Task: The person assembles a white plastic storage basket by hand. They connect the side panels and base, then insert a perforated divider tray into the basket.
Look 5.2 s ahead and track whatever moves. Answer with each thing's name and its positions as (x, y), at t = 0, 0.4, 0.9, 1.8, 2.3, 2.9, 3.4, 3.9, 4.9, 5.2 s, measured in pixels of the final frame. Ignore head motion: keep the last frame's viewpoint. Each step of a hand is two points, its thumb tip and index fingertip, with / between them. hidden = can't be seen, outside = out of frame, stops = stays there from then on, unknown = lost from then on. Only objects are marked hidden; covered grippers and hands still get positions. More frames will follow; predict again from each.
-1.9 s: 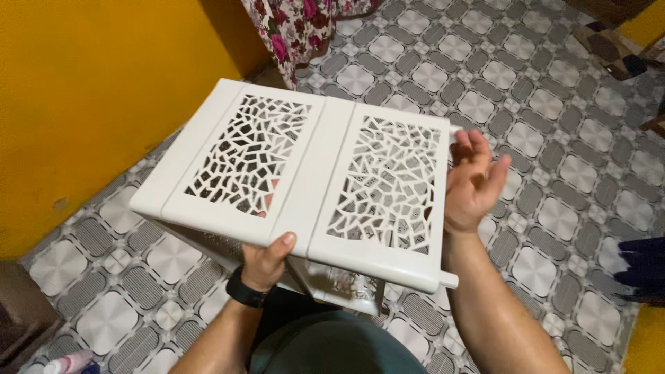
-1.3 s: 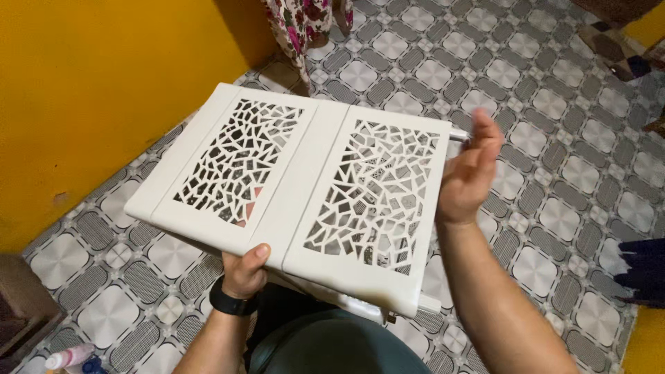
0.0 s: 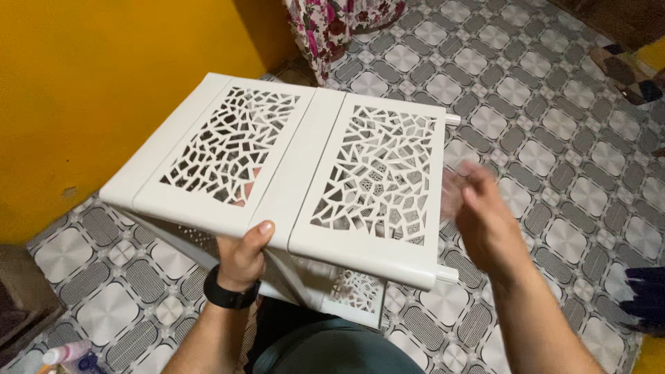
white plastic rack with lattice side panels: (291, 197) (292, 190) (310, 204) (264, 185) (264, 173) (305, 201) (317, 215) (295, 202) (277, 190) (286, 192)
left hand: (267, 225)/(261, 180) (297, 229)/(290, 191) (284, 236)/(274, 186) (268, 205)/(247, 171) (251, 191)/(244, 151) (263, 172)/(274, 160) (275, 232)/(278, 235) (252, 233)/(253, 235) (238, 233)/(240, 233) (209, 193)/(190, 176)
right hand: (470, 192)/(458, 167) (418, 241)/(408, 228) (434, 243)/(401, 231) (390, 182)/(375, 162) (391, 205)/(368, 184) (301, 255)/(303, 247) (294, 243)/(298, 227) (323, 234)/(321, 246) (306, 219)/(312, 217) (343, 196)/(361, 188)

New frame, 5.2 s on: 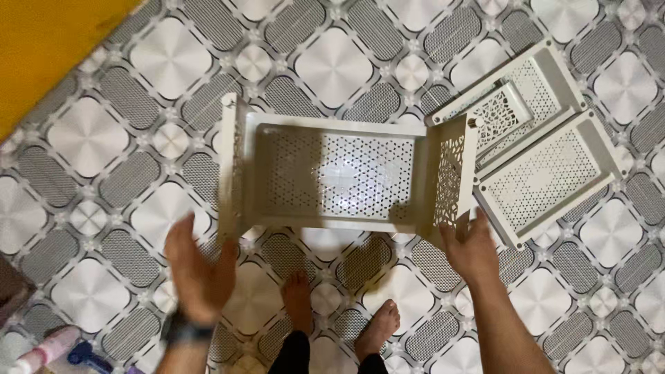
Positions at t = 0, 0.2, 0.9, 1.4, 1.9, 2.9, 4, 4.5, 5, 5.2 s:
white plastic rack with lattice side panels: (341, 175) (344, 175) (339, 181) (301, 190) (342, 208) (360, 198) (350, 165) hidden hidden hidden
white perforated plastic tray: (548, 179) (548, 179) (548, 179) (548, 179) (548, 179) (594, 216) (363, 279) (364, 202) (359, 200) (355, 200)
left hand: (232, 240)/(193, 221) (253, 205)/(232, 201) (250, 219)/(224, 211) (432, 232)/(393, 196) (424, 246)/(389, 208) (481, 237)/(461, 196) (237, 285)/(224, 257) (242, 212)/(231, 176) (243, 206)/(234, 172) (243, 203)/(234, 173)
right hand: (447, 223)/(479, 210) (447, 222)/(466, 218) (437, 232)/(464, 219) (462, 241)/(454, 247) (488, 215)/(468, 233) (551, 277)/(560, 262) (489, 305)/(504, 286) (486, 235)/(494, 216) (477, 229)/(485, 210) (474, 226)/(486, 213)

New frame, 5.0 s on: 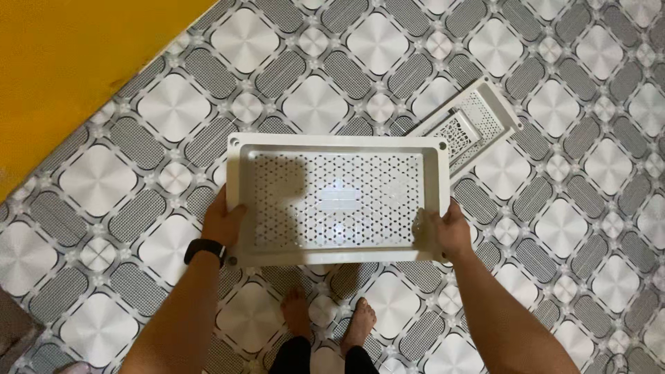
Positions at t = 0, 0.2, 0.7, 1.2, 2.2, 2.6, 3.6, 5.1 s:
white plastic rack with lattice side panels: hidden hidden hidden hidden hidden hidden (323, 250) (374, 333)
white perforated plastic tray: (338, 199) (334, 199) (337, 197) (332, 190) (341, 186) (343, 186) (336, 165) (440, 169)
left hand: (243, 206)/(234, 180) (243, 205)/(234, 181) (246, 199)/(238, 178) (240, 239)/(234, 237) (225, 242)/(236, 251) (231, 249)/(237, 250) (280, 294)/(286, 294) (301, 331)/(312, 323)
right hand: (433, 215)/(438, 200) (430, 212)/(439, 202) (432, 208)/(446, 198) (430, 217)/(441, 217) (431, 209)/(441, 207) (432, 208)/(442, 206) (431, 241)/(433, 247) outside/(637, 268)

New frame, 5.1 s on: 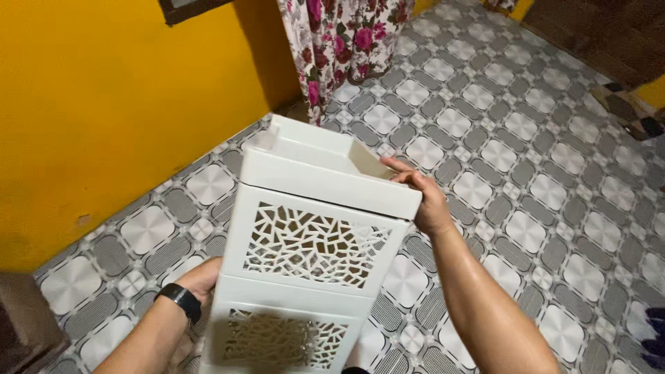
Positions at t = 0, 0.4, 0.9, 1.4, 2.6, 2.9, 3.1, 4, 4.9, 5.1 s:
white plastic rack with lattice side panels: (296, 280) (295, 297) (301, 309) (305, 313) (296, 263) (302, 260) (303, 256) (312, 260) (335, 253) (327, 240)
white perforated plastic tray: (327, 166) (299, 170) (304, 183) (313, 191) (249, 159) (266, 151) (270, 145) (212, 171) (269, 77) (262, 59)
left hand: (246, 261)/(256, 269) (232, 273)/(248, 278) (257, 191)/(236, 151) (292, 201)/(265, 192) (217, 204)/(213, 171) (180, 240)/(165, 198) (176, 249)/(156, 205) (344, 143)/(300, 85) (254, 154)/(190, 99) (228, 141)/(171, 69)
right hand: (414, 174)/(392, 184) (391, 176)/(375, 183) (378, 179)/(371, 189) (380, 181)/(363, 187) (240, 326)/(243, 293) (343, 217)/(362, 218) (348, 200)/(337, 201) (328, 234)/(341, 224) (422, 172)/(401, 180) (423, 165)/(401, 179)

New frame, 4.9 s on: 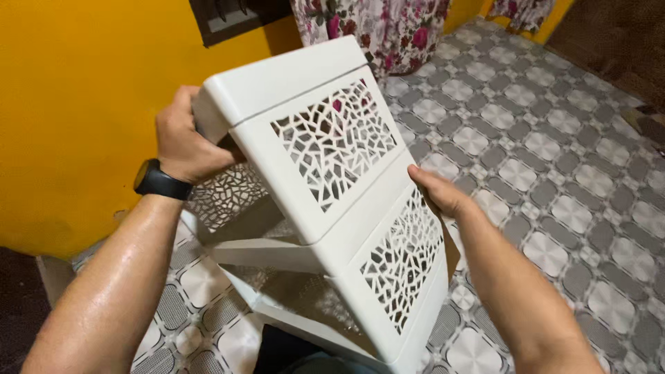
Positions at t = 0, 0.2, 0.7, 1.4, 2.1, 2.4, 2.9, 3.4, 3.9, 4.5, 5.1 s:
white plastic rack with lattice side panels: (327, 229) (322, 219) (274, 258) (278, 278) (282, 275) (284, 270) (295, 263) (262, 227) (248, 326) (251, 306) (248, 303)
white perforated plastic tray: (275, 83) (271, 71) (248, 133) (253, 167) (262, 163) (263, 158) (281, 153) (309, 114) (340, 253) (354, 256) (342, 249)
left hand: (258, 135)/(214, 93) (241, 127)/(204, 74) (182, 141)/(179, 133) (187, 174)/(185, 165) (194, 229)/(218, 226) (229, 249)/(215, 242) (226, 240)/(254, 243) (198, 187)/(220, 195) (231, 259)/(227, 267) (246, 259)/(232, 279) (237, 256)/(230, 271)
right hand: (410, 166)/(395, 177) (413, 161)/(396, 177) (351, 236)/(342, 234) (327, 135)/(319, 138) (338, 143)/(335, 145) (341, 137)/(338, 141) (356, 131)/(354, 136) (387, 138)/(388, 149) (383, 280)/(372, 285) (337, 180)/(325, 198) (351, 201)/(341, 203)

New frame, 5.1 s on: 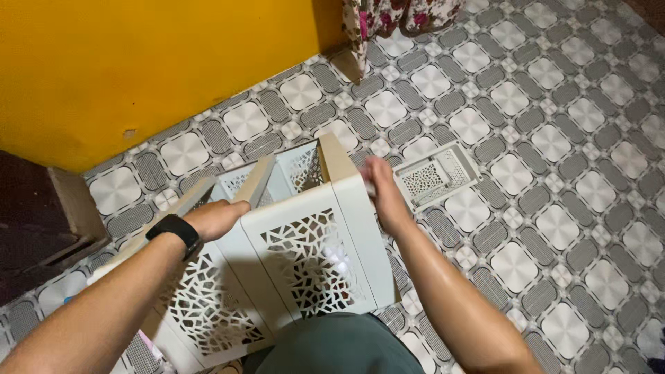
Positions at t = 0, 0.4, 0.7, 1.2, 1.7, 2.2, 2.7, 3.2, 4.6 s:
white plastic rack with lattice side panels: (255, 255) (250, 260) (254, 254) (268, 251) (267, 227) (259, 218) (249, 228) (254, 217) (262, 215)
white perforated plastic tray: (359, 213) (359, 212) (364, 217) (389, 221) (394, 207) (384, 207) (382, 205) (380, 190) (377, 208)
left hand: (247, 206)/(237, 219) (247, 199)/(247, 213) (254, 197)/(250, 212) (284, 200)/(267, 208) (286, 207)/(265, 217) (303, 298)/(301, 245) (352, 292)/(331, 267) (372, 303)/(349, 280) (367, 262)/(355, 245)
right hand: (378, 165)/(365, 164) (443, 195)/(425, 198) (454, 211)/(432, 213) (449, 124)/(428, 126) (401, 193)/(389, 197) (391, 236)/(376, 219) (423, 209)/(413, 181) (392, 283)/(375, 267) (428, 197)/(412, 189)

